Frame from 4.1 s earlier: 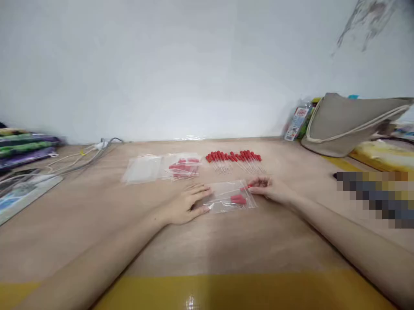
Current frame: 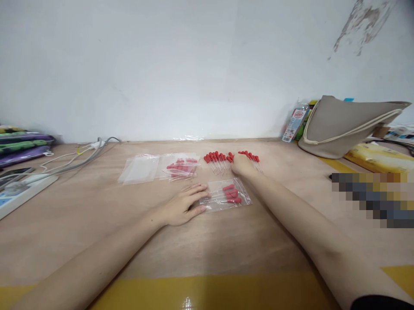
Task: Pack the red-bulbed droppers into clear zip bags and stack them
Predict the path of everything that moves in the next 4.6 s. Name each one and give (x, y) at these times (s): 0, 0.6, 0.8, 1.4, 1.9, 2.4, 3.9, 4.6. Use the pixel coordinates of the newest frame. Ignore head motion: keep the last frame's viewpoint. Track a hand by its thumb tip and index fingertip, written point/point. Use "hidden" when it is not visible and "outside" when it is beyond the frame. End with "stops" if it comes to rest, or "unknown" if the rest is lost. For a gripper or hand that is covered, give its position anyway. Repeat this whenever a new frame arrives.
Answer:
clear zip bag: (224, 195) (224, 195) (224, 195) (224, 195) (228, 194) (233, 194) (190, 165) (190, 165)
red-bulbed dropper: (233, 162) (257, 171) (247, 175) (235, 184) (222, 191) hidden hidden hidden
right hand: (234, 166)/(233, 164) (253, 171)/(265, 156) (246, 174)/(252, 164) (237, 188)/(237, 182) (241, 177)/(240, 172) (241, 181)/(239, 181) (225, 162)/(226, 160) (230, 165)/(226, 165)

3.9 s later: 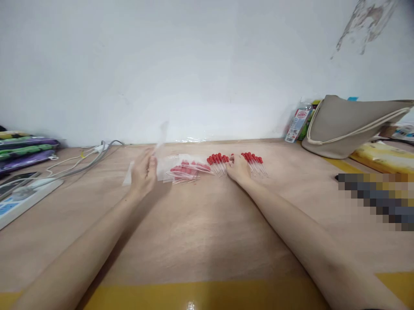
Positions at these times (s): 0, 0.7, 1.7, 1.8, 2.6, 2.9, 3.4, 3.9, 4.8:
clear zip bag: hidden (220, 198) (225, 201) (226, 200) (223, 201) (222, 201) (224, 198) (226, 198) (229, 199)
red-bulbed dropper: hidden (229, 162) (242, 185) (239, 189) (233, 200) (227, 201) (230, 202) (231, 205) (231, 205)
right hand: (228, 164)/(229, 161) (233, 167)/(229, 166) (247, 180)/(248, 176) (248, 185)/(248, 182) (246, 203)/(241, 199) (240, 194)/(239, 196) (240, 191)/(243, 191) (242, 191)/(246, 191) unknown

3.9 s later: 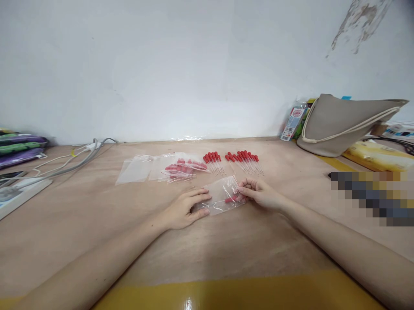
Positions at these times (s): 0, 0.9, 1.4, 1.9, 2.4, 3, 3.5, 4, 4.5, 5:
red-bulbed dropper: hidden hidden (257, 173) (252, 179) (237, 190) (232, 194) (224, 200) stops
red-bulbed dropper: hidden hidden hidden hidden hidden hidden hidden (241, 161) (241, 159) (249, 178)

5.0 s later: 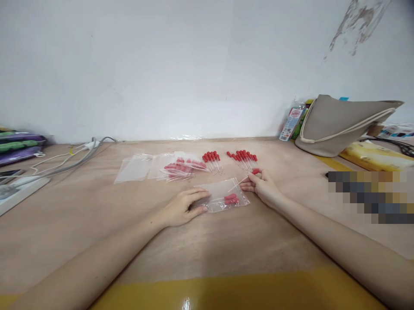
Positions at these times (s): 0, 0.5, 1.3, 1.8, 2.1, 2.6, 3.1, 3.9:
red-bulbed dropper: (248, 177) (232, 190) (221, 193) (221, 193) (221, 193) (221, 193) (221, 193) hidden
red-bulbed dropper: hidden hidden (232, 159) (232, 159) (231, 158) (243, 155) (248, 171) (232, 184)
left hand: (206, 208)/(213, 194) (206, 208)/(213, 193) (207, 209)/(214, 193) (206, 208)/(207, 200) (206, 209)/(205, 201) (206, 208)/(212, 196) (206, 208)/(212, 196) (206, 208)/(211, 193)
right hand: (247, 175)/(253, 171) (239, 192)/(236, 189) (237, 192)/(233, 185) (238, 164)/(236, 163) (232, 160)/(233, 159) (239, 159)/(243, 149) (243, 171)/(254, 163) (234, 184)/(238, 180)

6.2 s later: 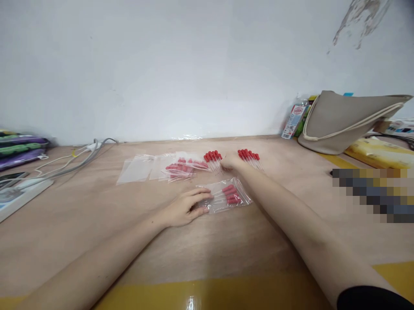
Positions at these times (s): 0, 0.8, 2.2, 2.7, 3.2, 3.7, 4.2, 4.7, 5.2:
clear zip bag: (224, 195) (224, 195) (224, 195) (226, 195) (219, 158) (193, 164) stops
clear zip bag: hidden hidden hidden hidden (149, 166) (148, 166) (151, 147) (212, 187) (215, 201)
red-bulbed dropper: hidden (251, 171) (222, 192) hidden hidden hidden hidden hidden hidden
bunch of red-bulbed droppers: (212, 160) (212, 160) (212, 160) (212, 160) (212, 160) (212, 160) (212, 159) (221, 159) (230, 162)
left hand: (208, 210)/(216, 198) (207, 209)/(216, 195) (208, 209)/(216, 195) (208, 209)/(215, 193) (164, 169)/(166, 166) (156, 173)/(154, 172) (140, 154)/(144, 152) (202, 196)/(205, 191) (202, 196)/(205, 187)

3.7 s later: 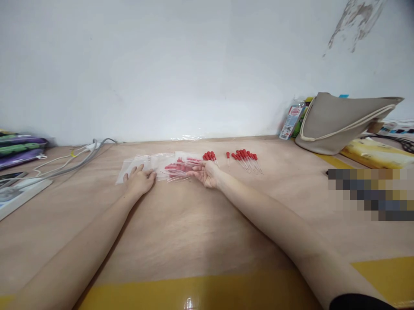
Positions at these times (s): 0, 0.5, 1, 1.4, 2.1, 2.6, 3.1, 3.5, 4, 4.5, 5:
clear zip bag: (148, 166) (151, 147) (211, 186) (214, 200) (218, 199) (218, 198) (219, 197) (217, 196) (216, 197) (222, 197) (222, 198)
red-bulbed dropper: hidden hidden hidden (238, 158) (250, 167) (244, 184) (233, 196) (230, 198) (228, 199) (231, 196) (228, 203)
bunch of red-bulbed droppers: (210, 158) (211, 159) (220, 159) (229, 162) stops
left hand: (156, 173)/(154, 172) (140, 154)/(144, 153) (200, 195)/(203, 190) (201, 195)/(204, 186) (211, 212)/(219, 201) (211, 212)/(218, 198) (212, 213)/(217, 197) (212, 212)/(218, 198) (212, 213)/(218, 196) stops
right hand: (197, 166)/(195, 167) (211, 161)/(213, 157) (219, 163)/(218, 160) (227, 162)/(231, 161) (242, 169)/(255, 152) (246, 178)/(250, 173) (241, 200)/(240, 195) (235, 200)/(235, 198) (233, 201)/(236, 195) (240, 198)/(241, 190) (243, 199)/(240, 196)

